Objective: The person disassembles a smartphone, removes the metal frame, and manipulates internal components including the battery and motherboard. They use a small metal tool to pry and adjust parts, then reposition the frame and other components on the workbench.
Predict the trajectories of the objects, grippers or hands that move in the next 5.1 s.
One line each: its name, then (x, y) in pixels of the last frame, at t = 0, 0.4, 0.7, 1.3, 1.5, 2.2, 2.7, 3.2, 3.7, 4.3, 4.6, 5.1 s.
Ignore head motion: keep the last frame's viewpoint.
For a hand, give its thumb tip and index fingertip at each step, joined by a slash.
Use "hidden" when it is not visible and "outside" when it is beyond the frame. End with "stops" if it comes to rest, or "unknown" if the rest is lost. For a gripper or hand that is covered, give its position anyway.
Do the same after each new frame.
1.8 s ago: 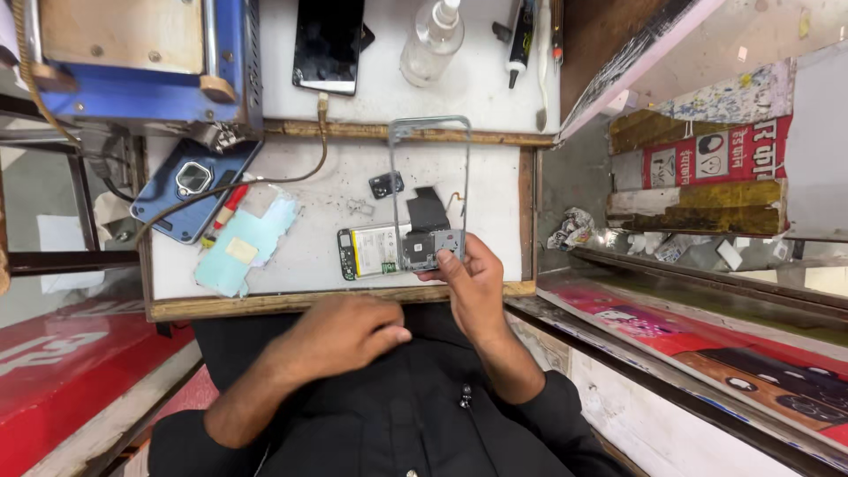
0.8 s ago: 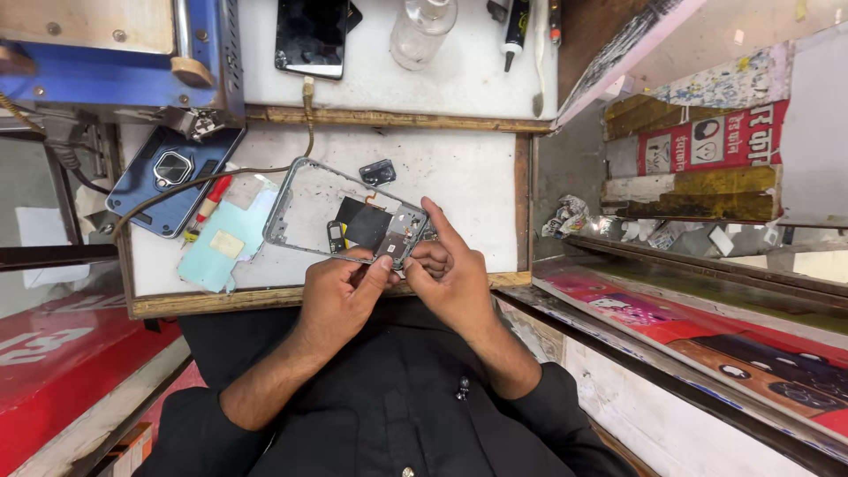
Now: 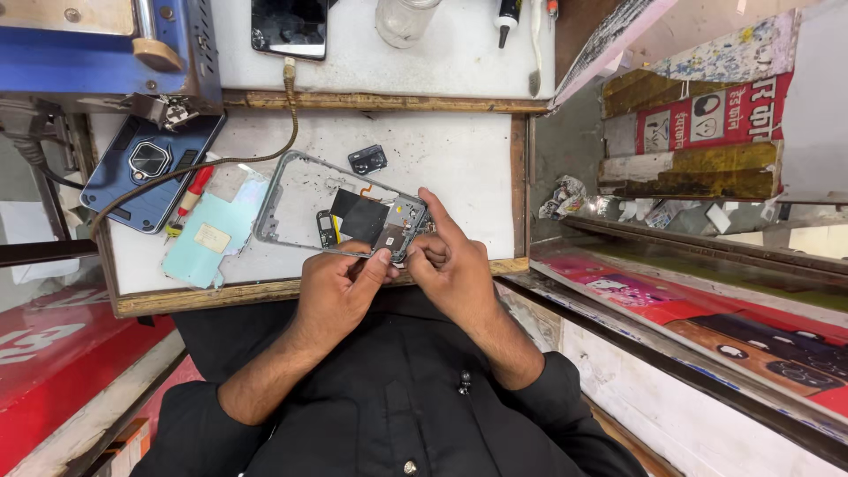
grey metal phone frame: (341, 208) (291, 206) (273, 196) (260, 189) (259, 200) (249, 210) (233, 201) (260, 234) (181, 195) (169, 214) (187, 216) (192, 239)
left hand: (388, 252)/(390, 264) (340, 250)/(344, 259) (326, 246)/(329, 258) (313, 242)/(319, 255) (308, 248)/(313, 259) (296, 259)/(301, 271) (283, 251)/(288, 262) (280, 251)/(273, 249) (244, 245)/(248, 255) (235, 265)/(243, 274) (246, 263)/(253, 272) (247, 262)/(251, 266)
right hand: (414, 250)/(427, 190) (372, 241)/(379, 177) (359, 246)/(367, 176) (349, 233)/(357, 166) (346, 241)/(353, 174) (337, 240)/(338, 181) (326, 237)/(327, 174) (314, 241)/(313, 240) (299, 307)/(302, 304) (293, 265)/(293, 261) (285, 264)/(281, 263) (274, 253)/(274, 255)

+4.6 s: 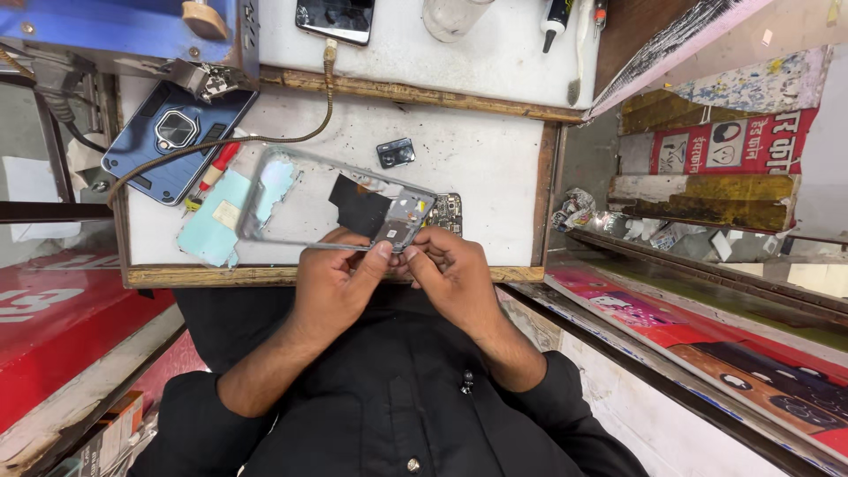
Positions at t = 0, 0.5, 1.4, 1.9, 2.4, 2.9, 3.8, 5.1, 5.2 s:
grey metal phone frame: (338, 201) (339, 222) (326, 208) (322, 204) (321, 207) (304, 183) (255, 140) (265, 173) (264, 178)
left hand: (387, 248)/(385, 256) (387, 247)/(385, 251) (376, 242)/(377, 251) (373, 243)/(375, 251) (375, 243)/(376, 250) (361, 223)/(366, 233) (322, 209)/(333, 225) (331, 235)/(340, 247) (329, 235)/(337, 245)
right hand: (410, 253)/(403, 251) (404, 242)/(400, 244) (397, 240)/(392, 240) (395, 241)/(392, 235) (395, 240)/(391, 234) (392, 222)/(389, 208) (351, 216)/(354, 215) (358, 237)/(366, 238) (358, 240)/(372, 228)

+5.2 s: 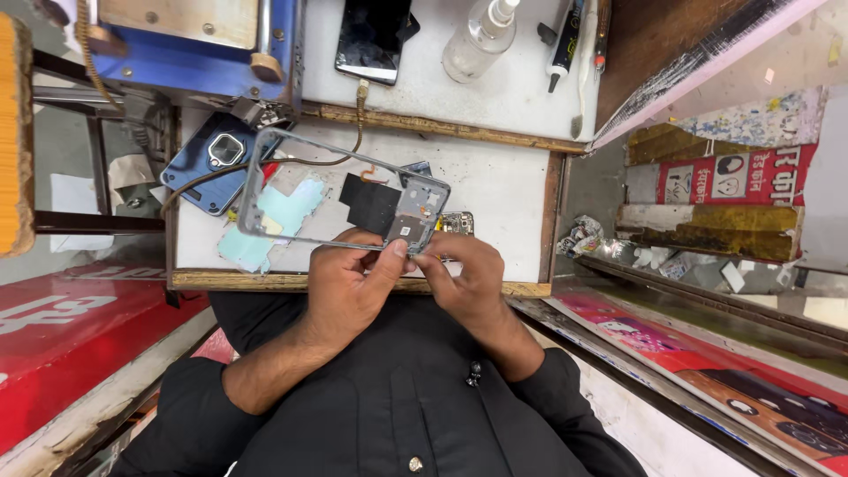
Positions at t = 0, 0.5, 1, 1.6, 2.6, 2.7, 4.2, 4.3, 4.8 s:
grey metal phone frame: (344, 195) (355, 234) (364, 231) (351, 227) (439, 306) (421, 294) (355, 210) (356, 207) (365, 198)
left hand: (400, 246)/(403, 256) (405, 259)/(392, 258) (417, 259)/(404, 257) (406, 256)/(401, 257) (422, 278)/(429, 257) (421, 275)/(416, 258) (398, 258)/(384, 259) (398, 256)/(384, 260) (406, 247)/(394, 248)
right hand: (420, 253)/(436, 242) (428, 251)/(448, 203) (439, 255)/(460, 205) (436, 254)/(443, 210) (449, 262)/(444, 264) (439, 266)/(440, 268) (429, 252)/(434, 200) (427, 251)/(434, 198) (436, 237)/(441, 190)

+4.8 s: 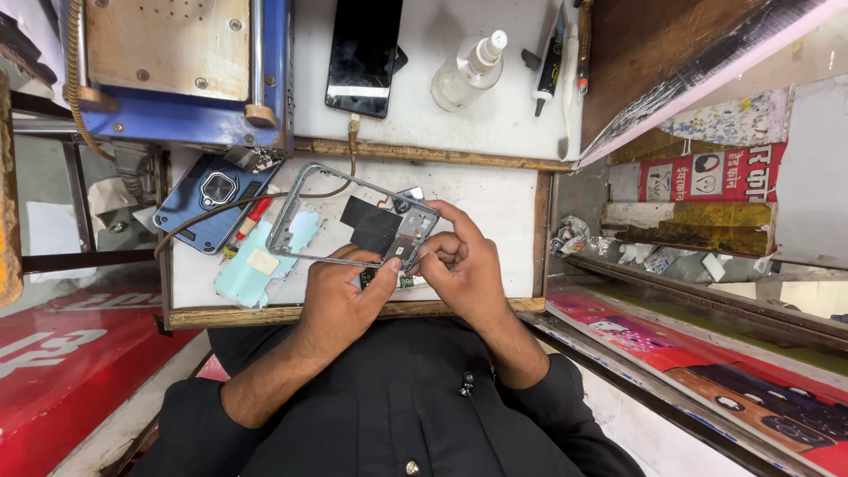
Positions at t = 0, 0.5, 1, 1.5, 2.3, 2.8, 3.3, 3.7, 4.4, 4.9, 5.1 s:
grey metal phone frame: (352, 219) (361, 215) (363, 205) (377, 223) (372, 227) (374, 227) (375, 231) (359, 202) (363, 211) stops
left hand: (396, 267)/(384, 268) (405, 262)/(392, 266) (405, 256)/(395, 258) (414, 261)/(403, 262) (421, 262)/(414, 263) (422, 265)/(408, 271) (420, 264)/(412, 263) (415, 260)/(408, 264) (418, 269)/(413, 272) (420, 275)/(411, 274) (422, 277)/(411, 274)
right hand: (426, 253)/(428, 205) (432, 246)/(435, 199) (437, 240)/(438, 194) (448, 234)/(443, 201) (443, 253)/(444, 206) (442, 256)/(448, 210) (442, 256)/(449, 209) (441, 249)/(444, 204) (450, 243)/(437, 224) (449, 252)/(441, 235) (452, 246)/(442, 231)

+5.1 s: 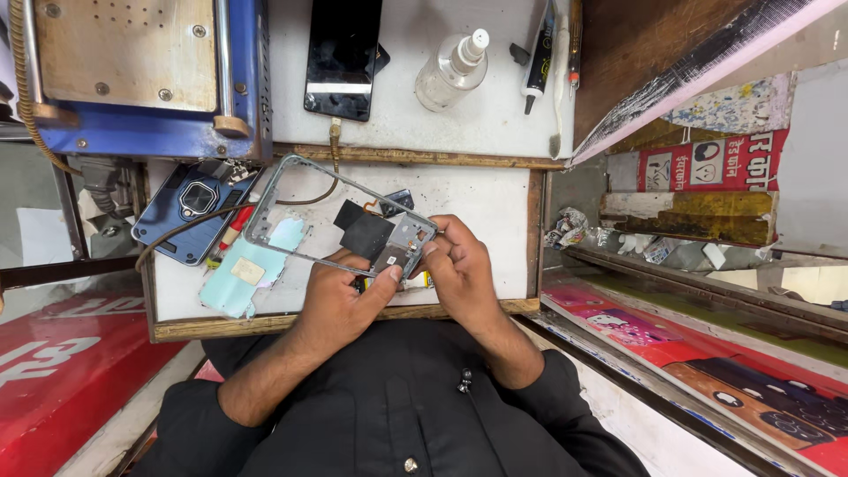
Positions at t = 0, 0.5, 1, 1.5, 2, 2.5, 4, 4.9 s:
grey metal phone frame: (341, 220) (343, 219) (339, 217) (340, 217) (338, 216) (344, 223) (330, 242) (387, 306)
left hand: (396, 276)/(387, 273) (399, 274)/(393, 271) (396, 274)/(391, 274) (396, 274)/(388, 276) (395, 274)/(387, 273) (400, 276)/(393, 279) (386, 295)/(386, 300) (433, 353)/(437, 357)
right hand: (426, 245)/(416, 231) (433, 239)/(418, 232) (431, 244)/(421, 232) (432, 243)/(420, 236) (432, 242)/(417, 233) (435, 247)/(424, 237) (533, 228)/(532, 213) (466, 291)/(449, 286)

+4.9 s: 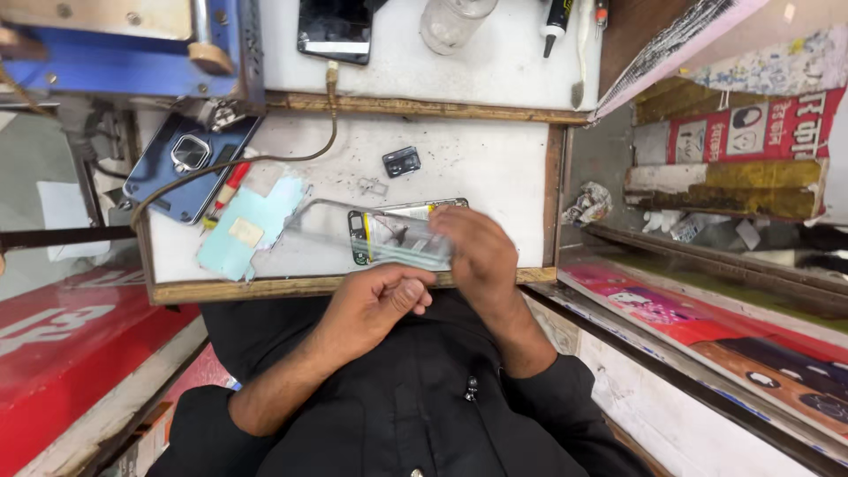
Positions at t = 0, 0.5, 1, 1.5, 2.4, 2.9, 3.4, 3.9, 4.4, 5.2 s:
grey metal phone frame: (371, 238) (429, 166) (414, 187) (401, 206) (407, 229) (399, 200) (397, 197) (398, 204) (392, 207) (389, 209)
left hand: (419, 288)/(425, 295) (367, 277)/(358, 231) (363, 276)/(360, 243) (377, 245)/(375, 236) (413, 263)/(408, 215) (385, 258)/(392, 232) (403, 223)/(414, 203) (414, 229)/(429, 212) (400, 239)/(419, 216) (401, 249)/(416, 219)
right hand: (455, 226)/(435, 217) (468, 172)/(473, 161) (461, 192)/(466, 175) (456, 202)/(455, 188) (473, 221)/(452, 217) (454, 209)/(455, 195) (453, 202)/(454, 184) (452, 203)/(451, 183) (449, 206)/(447, 186) (450, 211)/(447, 193)

